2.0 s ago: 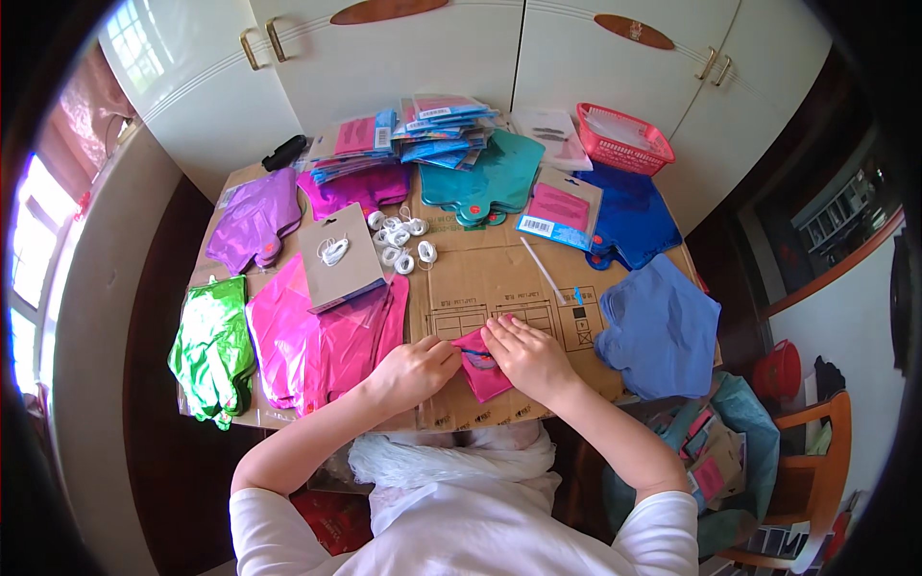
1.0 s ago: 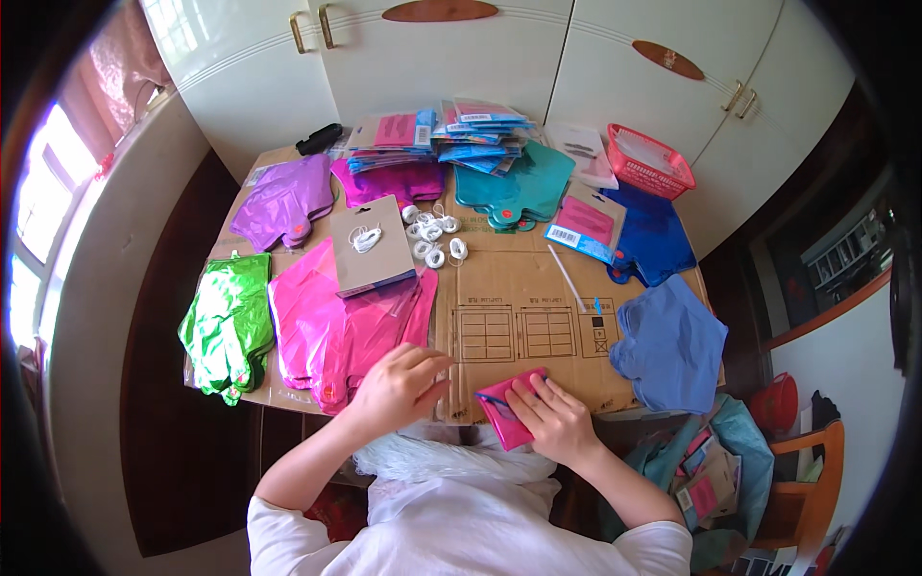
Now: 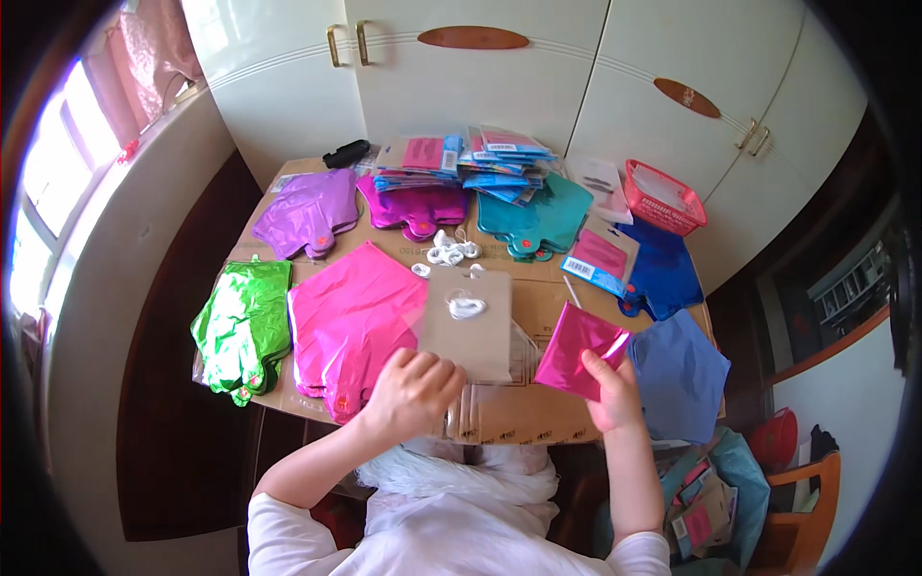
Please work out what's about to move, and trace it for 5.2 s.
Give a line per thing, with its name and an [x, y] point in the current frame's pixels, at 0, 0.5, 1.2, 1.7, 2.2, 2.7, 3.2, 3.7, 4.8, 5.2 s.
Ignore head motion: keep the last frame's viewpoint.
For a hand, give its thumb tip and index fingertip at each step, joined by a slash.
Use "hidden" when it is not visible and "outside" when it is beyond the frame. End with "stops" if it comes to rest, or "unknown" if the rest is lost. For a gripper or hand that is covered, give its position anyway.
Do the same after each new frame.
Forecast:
folded pink foil balloon: [581, 353] [565, 337] [514, 395] [514, 390] [517, 393] [523, 388] [522, 389] [524, 386] [512, 397] [514, 398]
brown backing card with blue barcode flap: [467, 325] [525, 390] [530, 380] [531, 378] [524, 380] [529, 378] [529, 379] [530, 377] [528, 382] [533, 375]
white ribbon coil: [465, 307] [543, 379] hidden hidden hidden hidden hidden hidden hidden hidden
left hand: [446, 388]/[453, 376] [472, 424]/[483, 413] [474, 423]/[485, 412] [493, 436]/[501, 412] [493, 446]/[501, 413] [489, 442]/[500, 412] [490, 443]/[499, 412] [492, 443]/[499, 412] [497, 432]/[510, 419] [488, 432]/[500, 419]
right hand: [587, 350]/[583, 328] [567, 335]/[563, 334] [517, 396]/[512, 389] [511, 394]/[524, 371] [518, 393]/[510, 355] [545, 351]/[533, 329] [539, 378]/[519, 370] [536, 365]/[539, 348] [484, 373]/[478, 336] [482, 377]/[481, 335]

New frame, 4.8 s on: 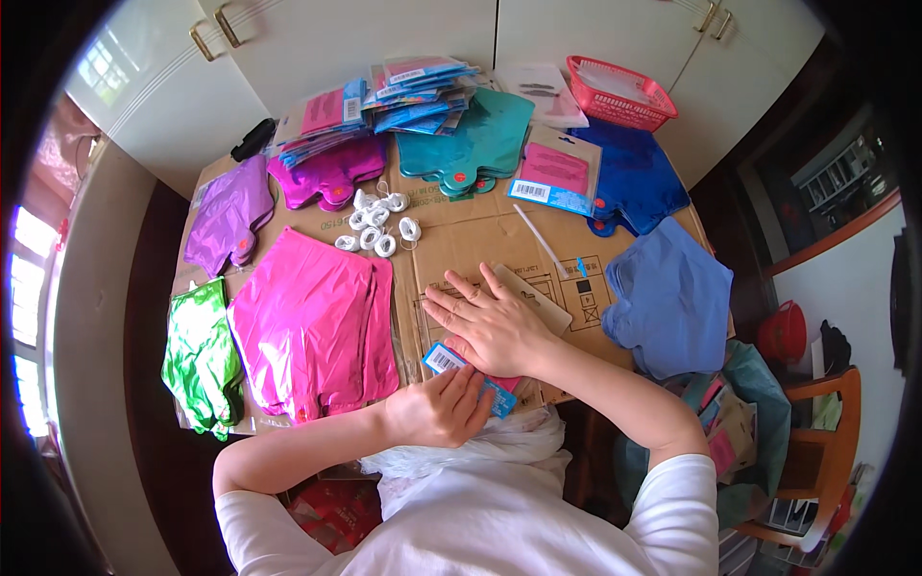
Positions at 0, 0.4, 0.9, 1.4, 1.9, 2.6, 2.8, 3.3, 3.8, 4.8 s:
folded pink foil balloon: [483, 363] [486, 362] [490, 362] [488, 348] [488, 343] [430, 441] [427, 457] [431, 437] [446, 421] [448, 512]
brown backing card with blue barcode flap: [498, 340] [503, 331] [499, 348] [496, 335] [495, 331] [437, 429] [435, 445] [437, 425] [449, 410] [448, 514]
clear plastic sleeve: hidden hidden hidden hidden [503, 339] [479, 329] [478, 334] [480, 336] [485, 340] [331, 503]
left hand: [474, 407]/[485, 390] [466, 406]/[476, 390] [473, 407]/[480, 392] [475, 401]/[480, 387] [477, 400]/[482, 387] [411, 479]/[422, 485] [407, 494]/[417, 499] [414, 478]/[427, 482] [427, 461]/[438, 465] [444, 533]/[446, 532]
right hand: [446, 341]/[429, 300] [443, 349]/[426, 303] [444, 282]/[442, 238] [475, 295]/[458, 254] [517, 389]/[517, 381] [514, 374]/[509, 355] [521, 376]/[511, 357] [508, 386]/[507, 385] [504, 375]/[503, 375] [339, 490]/[339, 488]

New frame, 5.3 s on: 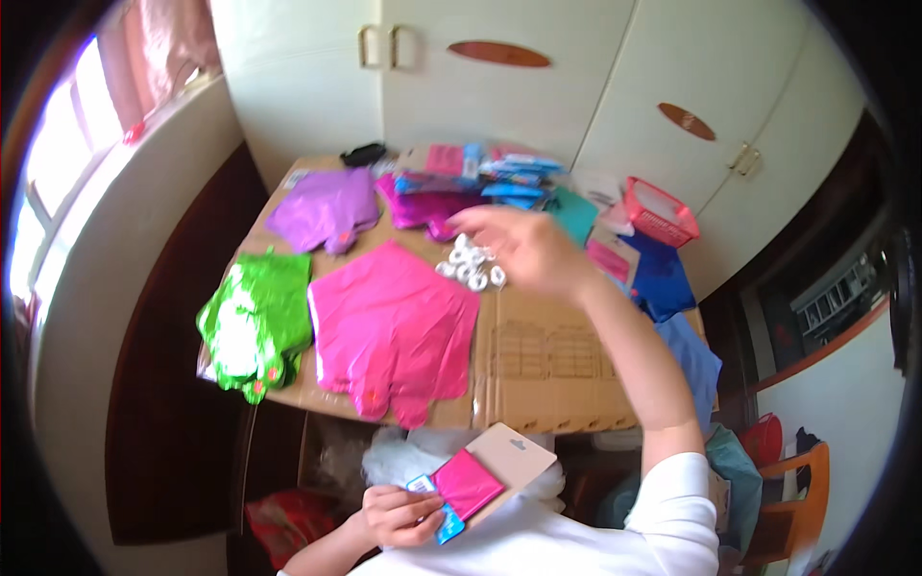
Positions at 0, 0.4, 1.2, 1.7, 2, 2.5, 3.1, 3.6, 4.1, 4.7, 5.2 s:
folded pink foil balloon: [467, 484] [467, 411] [454, 377] [462, 396] [487, 399] [499, 394] [506, 372] [517, 348] [531, 332] [524, 341] [528, 332]
brown backing card with blue barcode flap: [480, 478] [482, 399] [466, 367] [470, 386] [493, 390] [504, 386] [509, 365] [522, 340] [537, 316] [528, 319] [533, 312]
clear plastic sleeve: hidden [619, 204] [542, 309] [539, 312] [547, 315] [536, 321] [531, 324] [534, 303] [544, 287] [530, 297] [534, 297]
left hand: [437, 512]/[439, 516] [449, 453]/[439, 445] [432, 412]/[438, 417] [442, 428]/[453, 430] [464, 432]/[478, 435] [479, 431]/[492, 430] [494, 411]/[505, 408] [504, 388]/[512, 384] [520, 382]/[534, 373] [486, 360]/[490, 359] [493, 357]/[493, 360]
right hand: [477, 242]/[457, 219] [617, 224]/[616, 211] [540, 332]/[546, 322] [535, 345]/[533, 338] [535, 343]/[533, 341] [527, 360]/[523, 354] [526, 360]/[527, 357] [569, 344]/[593, 316] [545, 372]/[537, 366] [547, 374]/[540, 382] [555, 364]/[549, 369]

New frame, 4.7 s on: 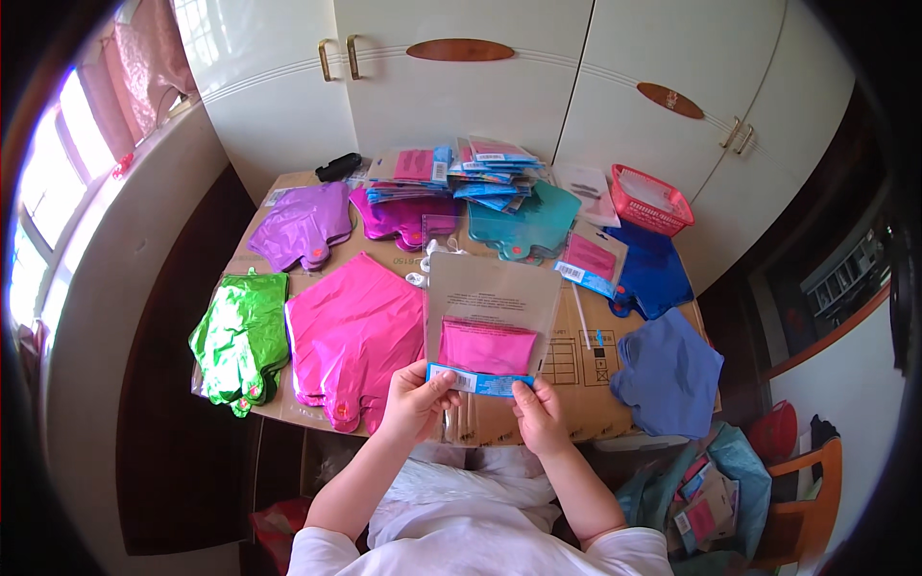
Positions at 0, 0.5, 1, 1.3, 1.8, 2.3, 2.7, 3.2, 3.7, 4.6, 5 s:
folded pink foil balloon: [487, 348] [489, 340] [498, 327] [486, 335] [473, 383] [463, 401] [459, 408] [498, 369] [504, 365] stops
brown backing card with blue barcode flap: [490, 325] [492, 318] [501, 308] [491, 317] [485, 366] [479, 386] [480, 396] [506, 359] stops
clear plastic sleeve: [490, 302] [492, 302] [501, 306] [491, 324] [485, 369] [479, 389] [480, 396] [502, 363] stops
left hand: [447, 371]/[452, 369] [452, 367]/[454, 370] [463, 373]/[458, 367] [466, 376]/[467, 371] [438, 407]/[443, 397] [421, 414]/[427, 409] [420, 413]/[423, 410] [438, 387]/[429, 369] [483, 408]/[484, 387] [482, 406]/[482, 388] [477, 401]/[483, 377]
right hand: [514, 381]/[508, 390] [519, 371]/[515, 377] [520, 368]/[527, 364] [505, 381]/[517, 374] [572, 330]/[575, 298] [546, 370]/[540, 368] [559, 386]/[544, 380] [549, 345]/[557, 350] [518, 352]/[516, 339] [560, 318]/[562, 312] [568, 328]/[576, 328]

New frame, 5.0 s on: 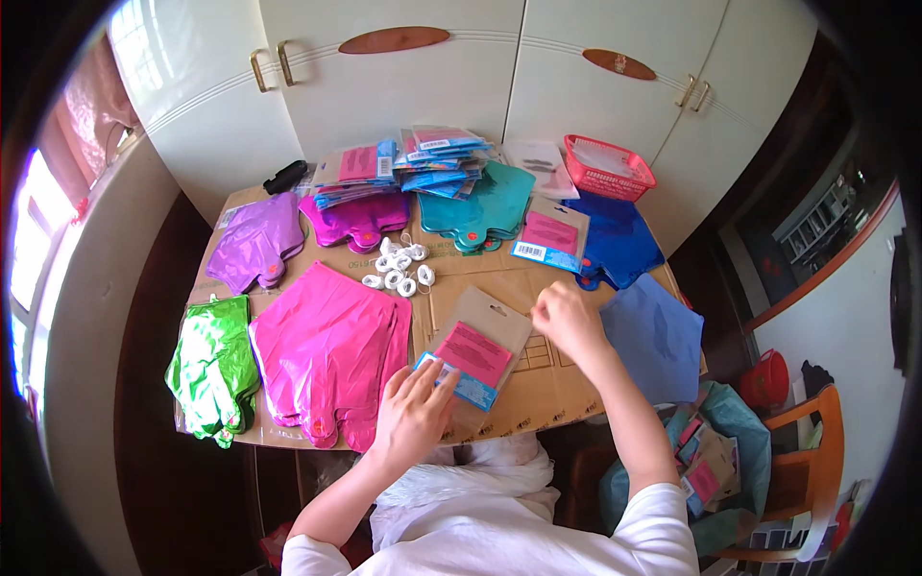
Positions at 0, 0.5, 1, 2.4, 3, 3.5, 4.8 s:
folded pink foil balloon: [474, 354] [468, 349] [467, 353] [466, 355] [467, 367] [473, 386] [479, 386]
brown backing card with blue barcode flap: [477, 346] [475, 342] [471, 344] [468, 348] [470, 358] [470, 378] [478, 367]
clear plastic sleeve: [474, 350] [471, 346] [468, 349] [465, 353] [467, 361] [467, 379] [474, 367]
white plastic straw: [540, 305] [404, 388] [415, 366] [442, 338] [445, 353] [434, 378] hidden
left hand: [453, 398]/[455, 373] [396, 423]/[396, 406] [409, 409]/[405, 407] [495, 426]/[494, 420] [483, 440]/[477, 439] [435, 462]/[447, 445] [454, 411]/[446, 411]
right hand: [537, 310]/[545, 308] [460, 395]/[468, 368] [459, 396]/[456, 371] [488, 381]/[464, 375] [494, 391]/[470, 388] [511, 431]/[506, 417] [496, 418]/[492, 390]

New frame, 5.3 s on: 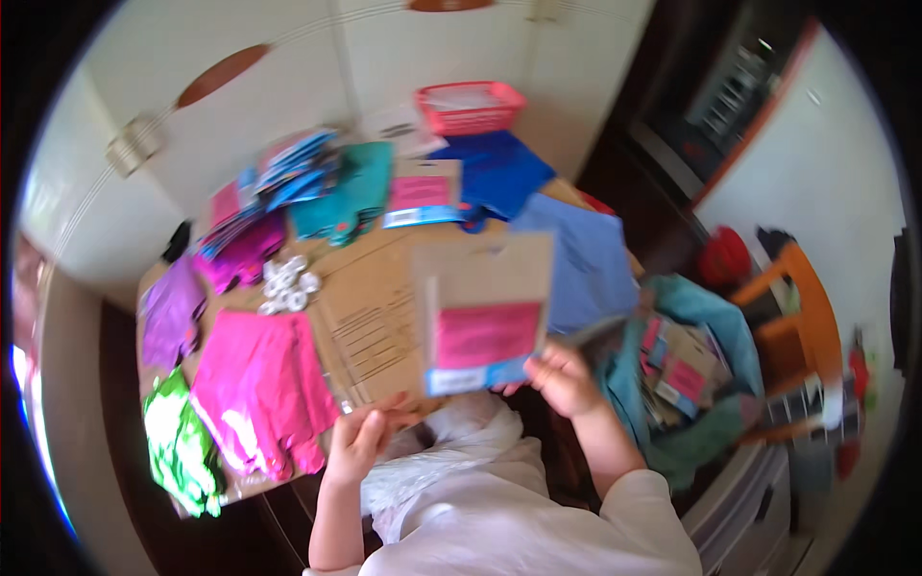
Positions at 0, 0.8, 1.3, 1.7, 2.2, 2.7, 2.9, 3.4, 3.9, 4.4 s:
folded pink foil balloon: [487, 334] [673, 406] hidden hidden hidden hidden hidden hidden hidden hidden
brown backing card with blue barcode flap: [487, 312] [669, 397] hidden hidden hidden hidden hidden hidden hidden hidden
clear plastic sleeve: [483, 312] [669, 397] hidden hidden hidden hidden hidden hidden hidden hidden
packaged pink balloon: hidden hidden hidden hidden hidden [292, 146] [298, 142] [294, 143] [266, 200] [292, 255]
large teal bag: [680, 377] [682, 385] [650, 386] [645, 378] [674, 330] stops
left hand: [379, 407]/[403, 404] [372, 463]/[380, 468] [365, 513]/[372, 512] [322, 509]/[324, 506] [322, 538]/[308, 535] [263, 533]/[262, 505] [251, 513]/[256, 488] [255, 334]/[265, 320] [245, 242]/[267, 240] [289, 280]/[293, 273]
right hand: [529, 365]/[507, 361] [617, 413]/[639, 406] [644, 424]/[654, 414] [658, 307]/[665, 313] [663, 264]/[674, 255] [309, 150]/[293, 135] [311, 169]/[302, 163] [308, 162]/[302, 159] [308, 225]/[298, 221] [348, 243]/[349, 235]

